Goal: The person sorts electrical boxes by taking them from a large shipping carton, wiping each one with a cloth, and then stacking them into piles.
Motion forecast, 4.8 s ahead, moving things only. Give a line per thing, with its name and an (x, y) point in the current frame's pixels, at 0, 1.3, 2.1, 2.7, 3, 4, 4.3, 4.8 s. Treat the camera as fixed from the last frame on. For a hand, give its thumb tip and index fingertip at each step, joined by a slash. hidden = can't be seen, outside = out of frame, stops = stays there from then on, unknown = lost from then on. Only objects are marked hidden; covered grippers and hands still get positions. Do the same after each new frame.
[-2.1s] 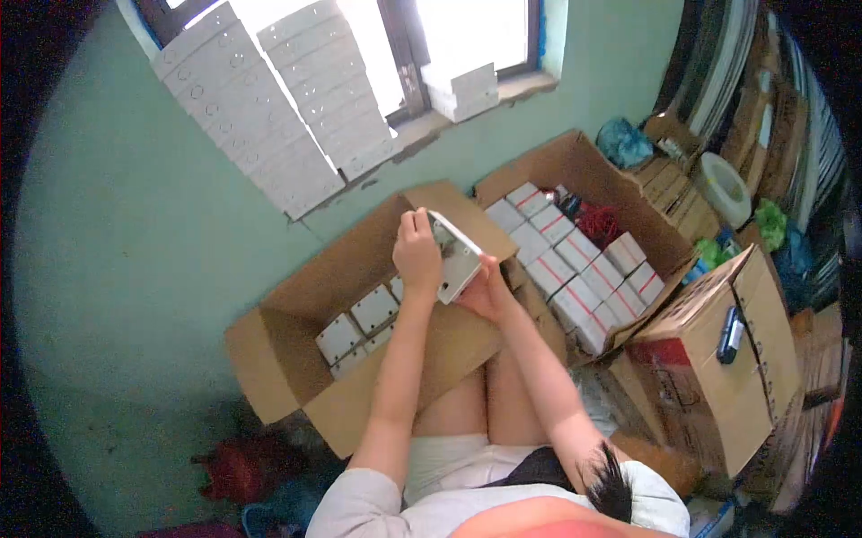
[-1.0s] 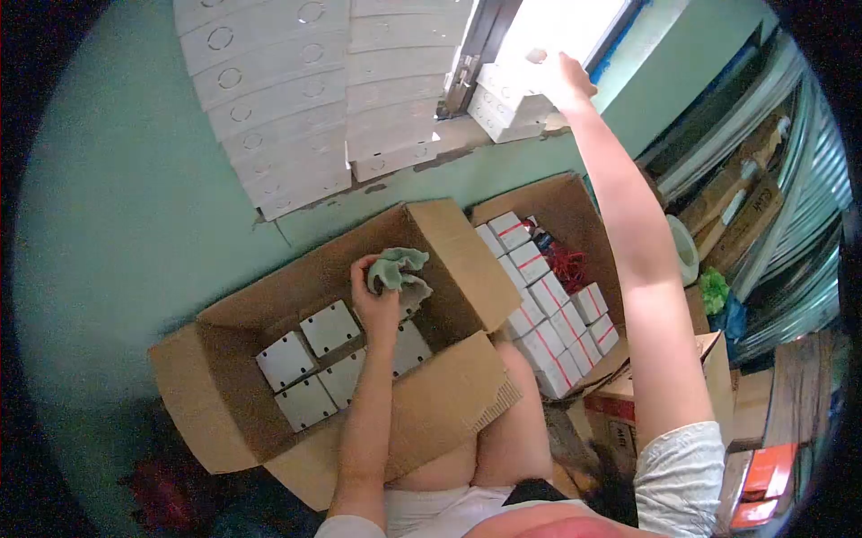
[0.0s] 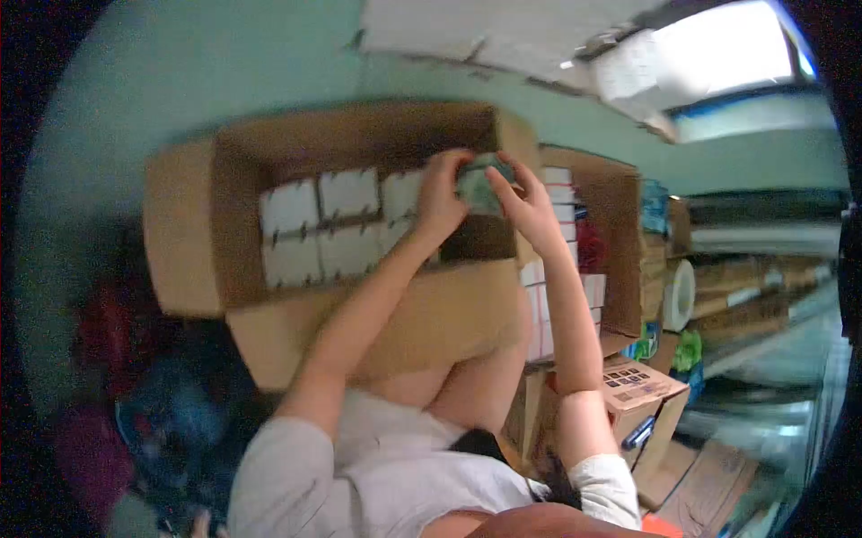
green wiping cloth: (482, 184) (511, 258) (602, 272) (583, 245) (566, 251) (597, 232) (556, 251) (577, 241)
white plastic electrical box: hidden (453, 217) (556, 246) (556, 231) (553, 231) (553, 223) (550, 222) (539, 226)
left hand: (471, 188)/(468, 156) (436, 245)/(442, 206) (559, 209)/(540, 229) (532, 198)/(515, 225) (525, 203)/(516, 226) (522, 211)/(518, 217) (511, 200)/(515, 225) (508, 201)/(514, 221)
right hand: (496, 172)/(501, 158) (524, 248)/(530, 234) (596, 254)/(613, 256) (581, 248)/(597, 237) (561, 257)/(577, 234) (595, 232)/(607, 207) (553, 256)/(561, 227) (576, 245)/(593, 217)

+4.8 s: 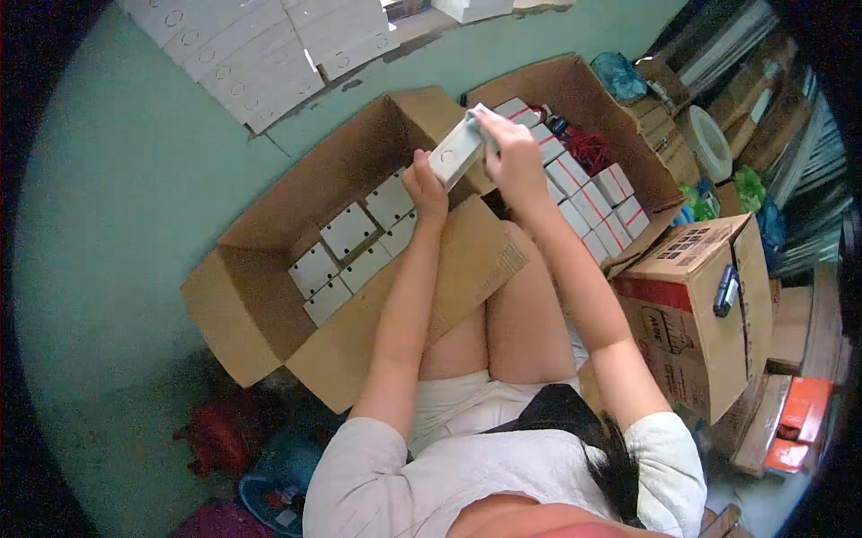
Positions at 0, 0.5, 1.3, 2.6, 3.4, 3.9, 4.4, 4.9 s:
green wiping cloth: (485, 137) (460, 194) (482, 222) (501, 213) (478, 215) (516, 196) (504, 193) (476, 225)
white plastic electrical box: (461, 151) (447, 156) (483, 174) (496, 183) (505, 196) (488, 194) (494, 193) (512, 196)
left hand: (415, 151)/(442, 161) (438, 151)/(452, 127) (417, 158)/(443, 197) (444, 162)/(464, 194) (444, 168)/(469, 175) (424, 170)/(454, 200) (424, 179)/(450, 211) (433, 173)/(452, 214)
right hand: (489, 141)/(478, 109) (464, 190)/(444, 159) (492, 232)/(474, 195) (513, 227)/(508, 189) (488, 223)/(478, 188) (517, 210)/(516, 176) (515, 215)/(508, 186) (491, 237)/(480, 210)

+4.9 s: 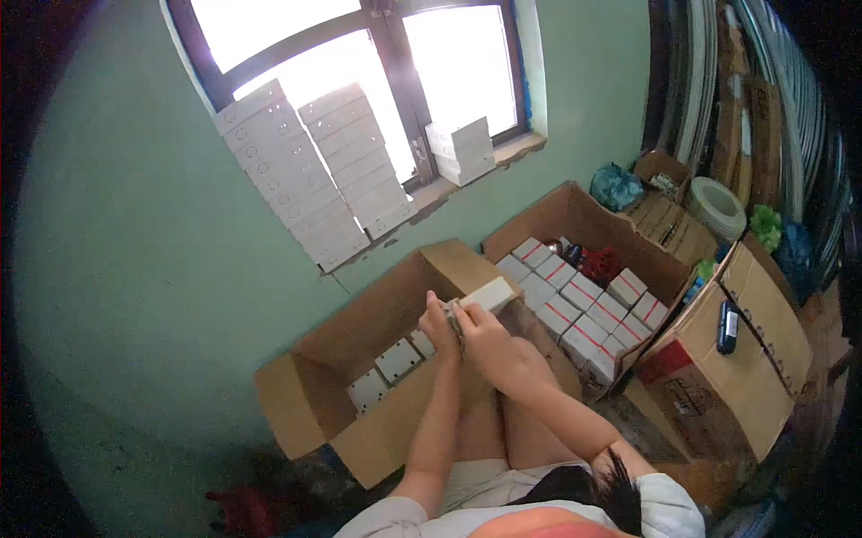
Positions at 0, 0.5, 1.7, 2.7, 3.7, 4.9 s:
green wiping cloth: (455, 320) (512, 320) (482, 296) (458, 309) (485, 341) (483, 364)
white plastic electrical box: (483, 301) (471, 305) (460, 309) (479, 301) (449, 308) (458, 308)
left hand: (429, 292)/(445, 318) (414, 289)/(427, 313) (408, 289)/(439, 315) (432, 290)/(454, 308) (441, 305)/(414, 293) (439, 308)/(400, 298)
right hand: (468, 328)/(456, 310) (517, 301)/(512, 283) (489, 316)/(485, 291) (475, 317)/(463, 296) (481, 332)/(477, 319) (476, 339)/(475, 331)

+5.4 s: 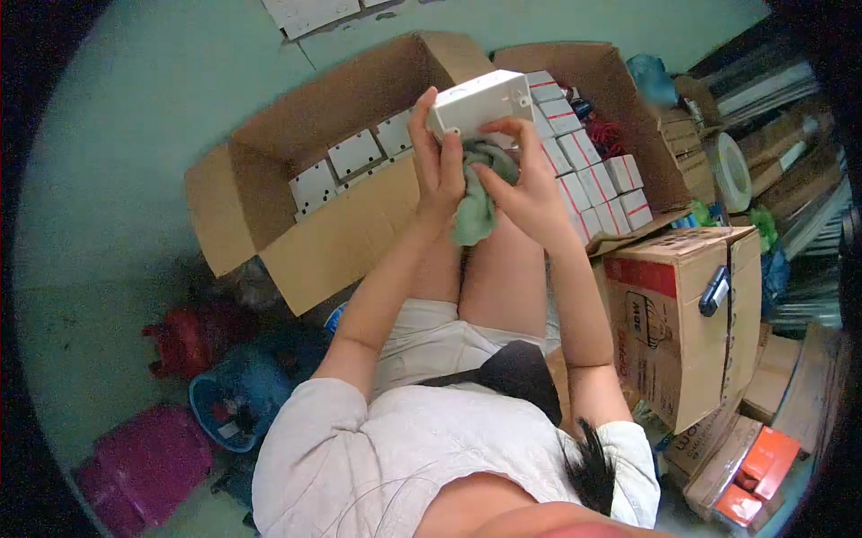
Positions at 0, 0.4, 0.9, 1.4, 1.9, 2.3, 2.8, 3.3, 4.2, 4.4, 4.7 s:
green wiping cloth: (480, 188) (492, 165) (500, 166) (495, 153) (479, 139) (525, 117) (507, 133) (492, 143) (509, 81) (512, 71) (529, 64)
white plastic electrical box: (482, 121) (503, 148) (513, 161) (506, 156) (490, 163) (495, 146) (492, 140) (481, 132) (499, 70) (501, 59) outside
left hand: (455, 135)/(429, 92) (469, 149)/(447, 107) (475, 153)/(468, 119) (468, 144)/(462, 113) (461, 147)/(449, 114) (483, 150)/(467, 110) (476, 137)/(459, 102) (465, 131)/(453, 94) (488, 61)/(476, 36) (499, 47)/(489, 18) outside
right hand: (481, 164)/(495, 125) (481, 141)/(487, 127) (494, 134)/(513, 137) (487, 162)/(492, 133) (490, 147)/(508, 116) (502, 115)/(547, 90) (513, 133)/(522, 123) (500, 163)/(502, 130) (523, 106)/(533, 72) (519, 81)/(538, 53) (538, 88)/(547, 73)

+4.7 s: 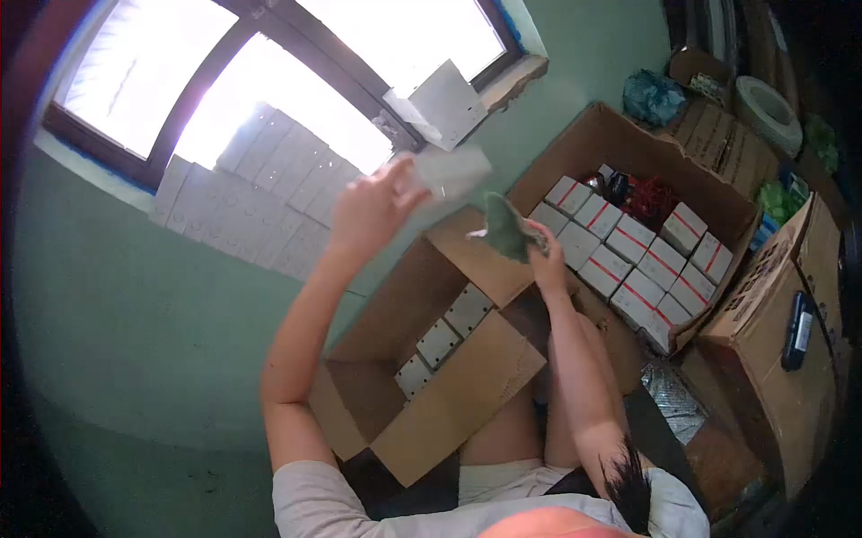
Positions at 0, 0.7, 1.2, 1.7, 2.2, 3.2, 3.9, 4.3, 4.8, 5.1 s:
green wiping cloth: (505, 227) (534, 248) (518, 232) (499, 241) (506, 243) (477, 278) (476, 241) (461, 233) (452, 266) (468, 248)
white plastic electrical box: (446, 176) (418, 76) stops
white plastic electrical box: (467, 311) (467, 311) (467, 311) (467, 311) (467, 311) (455, 253) (471, 257) stops
left hand: (427, 199)/(405, 167) (398, 94)/(392, 73) (406, 102)/(397, 77) (434, 335)/(432, 319) (470, 323)/(445, 302) (462, 285)/(434, 271) (471, 287)/(453, 285) stops
right hand: (526, 244)/(526, 222) (548, 224)/(540, 228) (536, 225)/(525, 224) (513, 241)/(511, 235) (509, 237)/(501, 233) (475, 282)/(478, 258) (477, 249)/(468, 230) (469, 251)/(456, 232) (467, 277)/(446, 255) (477, 257)/(458, 234)

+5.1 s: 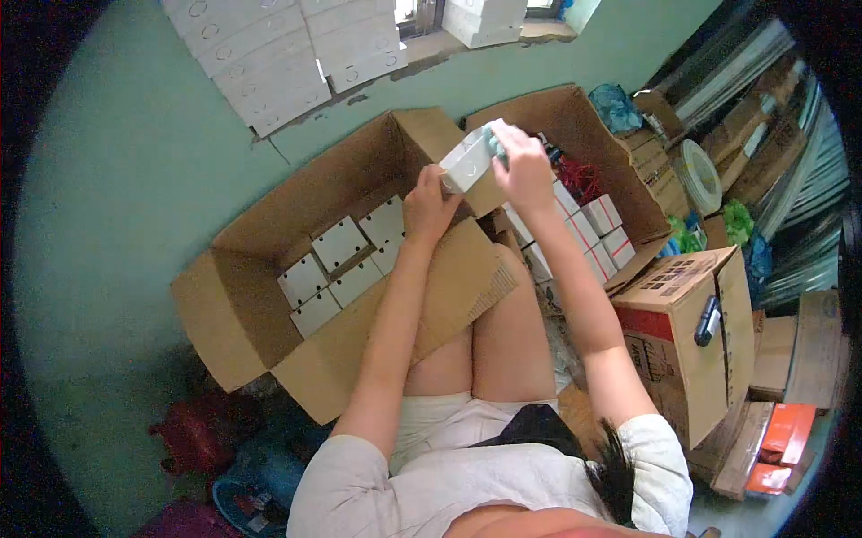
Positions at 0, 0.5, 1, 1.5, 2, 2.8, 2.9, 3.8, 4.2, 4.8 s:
green wiping cloth: (497, 144) (499, 137) (464, 168) (449, 173) (453, 186) (508, 181) (524, 181) (538, 215) (552, 205) (523, 211)
white plastic electrical box: (470, 157) (467, 153) (467, 147) (475, 143) (478, 151) (483, 182) (480, 194) (490, 212) (502, 201) (518, 191)
left hand: (458, 189)/(442, 174) (460, 186)/(436, 177) (460, 180)/(435, 172) (458, 182)/(438, 171) (468, 189)/(445, 178) (497, 181)/(489, 172) (493, 203)/(488, 180) (432, 185)/(458, 223) (470, 173)/(466, 206) (459, 174)/(478, 204)
right hand: (500, 156)/(494, 125) (501, 160)/(499, 134) (470, 172)/(468, 147) (458, 182)/(455, 153) (461, 196)/(458, 168) (502, 195)/(510, 167) (518, 195)/(526, 168) (528, 228)/(538, 197) (542, 212)/(553, 184) (519, 230)/(524, 200)

